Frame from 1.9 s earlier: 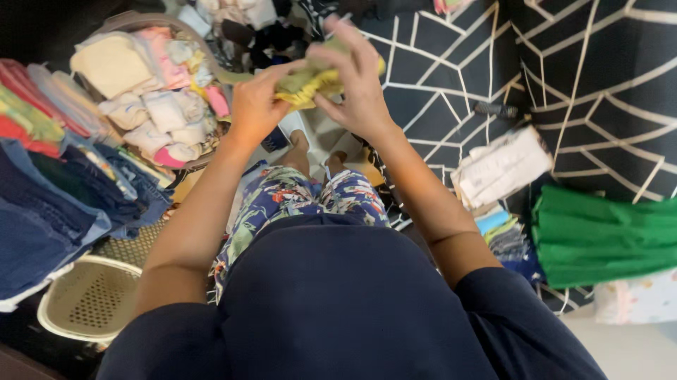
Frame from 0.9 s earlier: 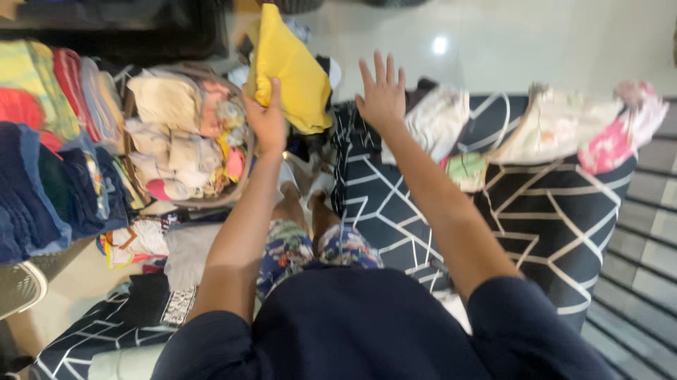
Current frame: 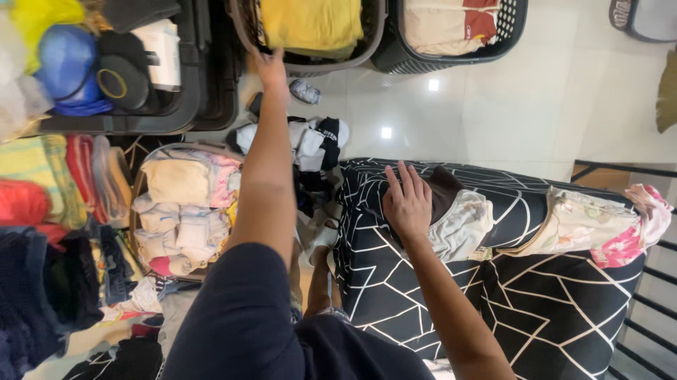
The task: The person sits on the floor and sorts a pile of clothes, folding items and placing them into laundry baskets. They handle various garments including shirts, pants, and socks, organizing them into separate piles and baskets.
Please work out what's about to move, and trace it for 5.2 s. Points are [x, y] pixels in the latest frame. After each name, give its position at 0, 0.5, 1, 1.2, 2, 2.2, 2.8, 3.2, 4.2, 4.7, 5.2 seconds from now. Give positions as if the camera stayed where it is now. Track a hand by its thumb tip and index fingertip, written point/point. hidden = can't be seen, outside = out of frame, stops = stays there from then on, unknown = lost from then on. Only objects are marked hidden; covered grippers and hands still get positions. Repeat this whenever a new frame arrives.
beige laundry basket with white rim: outside outside outside outside outside outside outside outside outside [23, 369] [21, 374]
left hand: [281, 43]/[258, 38] [301, 213]/[300, 197] [275, 322]/[272, 305] [274, 360]/[268, 345] outside outside [253, 347]/[240, 338] [243, 301]/[219, 295] outside [98, 376]/outside [122, 365]/outside
right hand: [392, 188]/[389, 165] [388, 194]/[385, 170] [384, 193]/[378, 177] [379, 194]/[370, 182] [288, 320]/[274, 315] [287, 325]/[274, 320] [266, 291]/[244, 283] [254, 266]/[221, 264] [116, 355]/[95, 331] [32, 325]/[36, 310] unknown

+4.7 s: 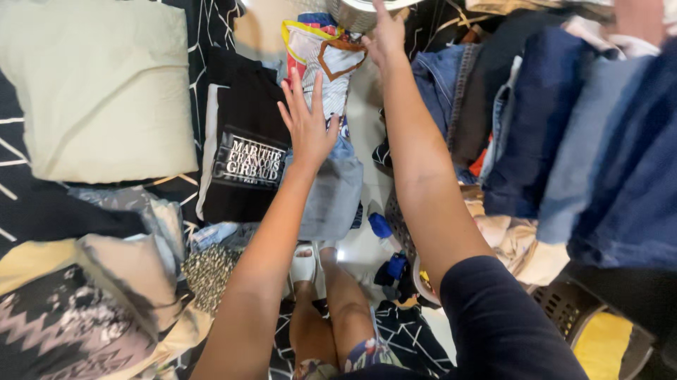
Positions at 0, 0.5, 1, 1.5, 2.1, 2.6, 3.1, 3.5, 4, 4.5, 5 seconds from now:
beige laundry basket with white rim: [368, 11] [377, 20] [387, 31] [382, 125] outside outside [385, 350] [393, 338] [404, 351] [396, 336] [386, 329]
left hand: [335, 119]/[318, 73] [328, 139]/[312, 102] [327, 166]/[309, 131] [306, 189]/[257, 147] [214, 257]/[136, 239] [309, 369]/[309, 342] [322, 299]/[316, 274] [316, 308]/[314, 283] [323, 336]/[325, 306] [324, 301]/[320, 281] [318, 283]/[319, 267]

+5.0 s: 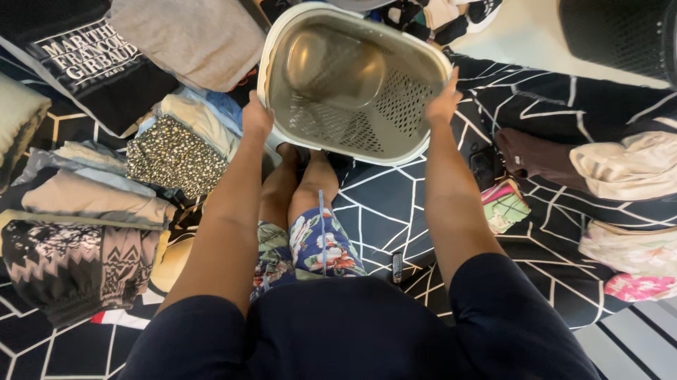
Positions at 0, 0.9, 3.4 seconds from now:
beige laundry basket with white rim: [354, 84] [348, 76] [332, 121]
left hand: [273, 107]/[258, 92] [272, 97]/[255, 78] [183, 134]/[163, 132]
right hand: [432, 97]/[463, 59] [436, 90]/[452, 55] [175, 102]/[158, 82]

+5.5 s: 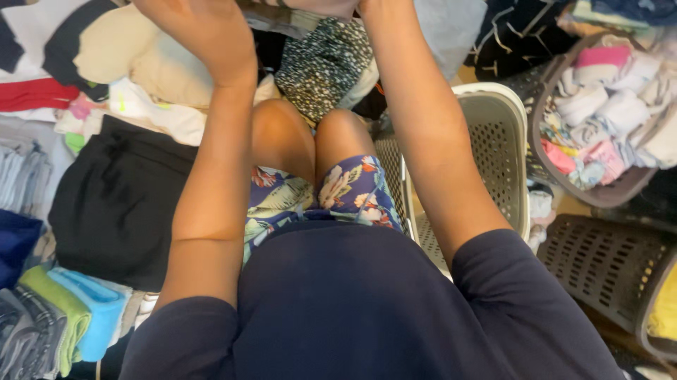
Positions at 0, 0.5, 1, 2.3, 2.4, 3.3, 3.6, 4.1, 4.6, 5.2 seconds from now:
black and pink zigzag clothes stack: [307, 6] [487, 141] [448, 160] hidden hidden hidden hidden [439, 162] hidden hidden
folded beige shorts stack: outside outside outside outside outside outside outside [508, 132] [452, 149] [435, 148]
left hand: outside [435, 121]/[431, 90] [412, 127]/[437, 103] unknown

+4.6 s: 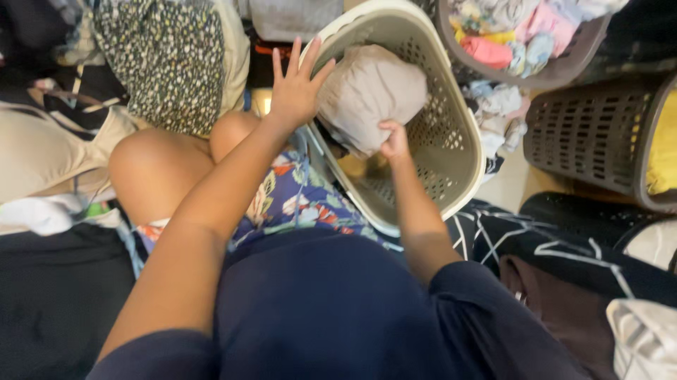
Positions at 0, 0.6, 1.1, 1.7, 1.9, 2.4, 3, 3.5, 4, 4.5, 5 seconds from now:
folded beige shorts stack: [370, 95] [356, 98] [323, 111] [323, 111] [323, 111] [323, 111] [323, 111] [323, 111] hidden hidden hidden
dark gray and maroon shorts stack: [32, 30] [32, 30] [32, 30] [32, 30] outside outside outside outside [406, 111] [373, 107] [367, 101]
left hand: [311, 90]/[331, 59] [311, 89]/[331, 56] [279, 48]/[279, 16] [5, 23]/outside outside outside outside [154, 36]/outside [332, 82]/[337, 59] [335, 71]/[340, 46] [335, 74]/[340, 52]
right hand: [381, 123]/[379, 118] [343, 107]/[341, 78] [354, 36]/[350, 42] outside outside outside outside outside [428, 132]/[426, 130] [383, 128]/[375, 127] [351, 123]/[393, 108]

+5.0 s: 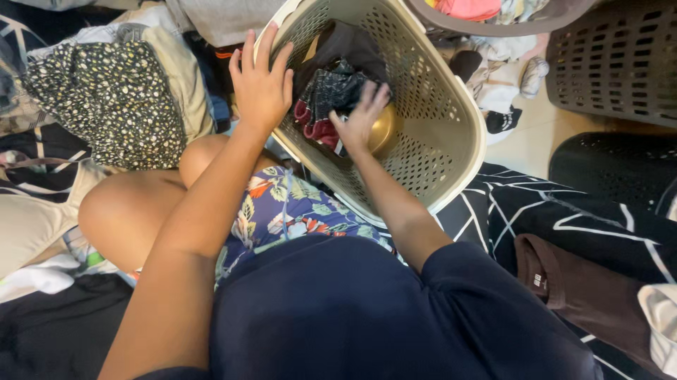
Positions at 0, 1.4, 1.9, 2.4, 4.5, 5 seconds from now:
dark gray and maroon shorts stack: [336, 90] [293, 90] [293, 90] [293, 90] hidden hidden
gray-blue leaf-print clothes stack: [11, 90] [11, 90] outside outside [369, 108] [347, 92]
right hand: [332, 111]/[374, 86] [310, 72]/[318, 36] unknown

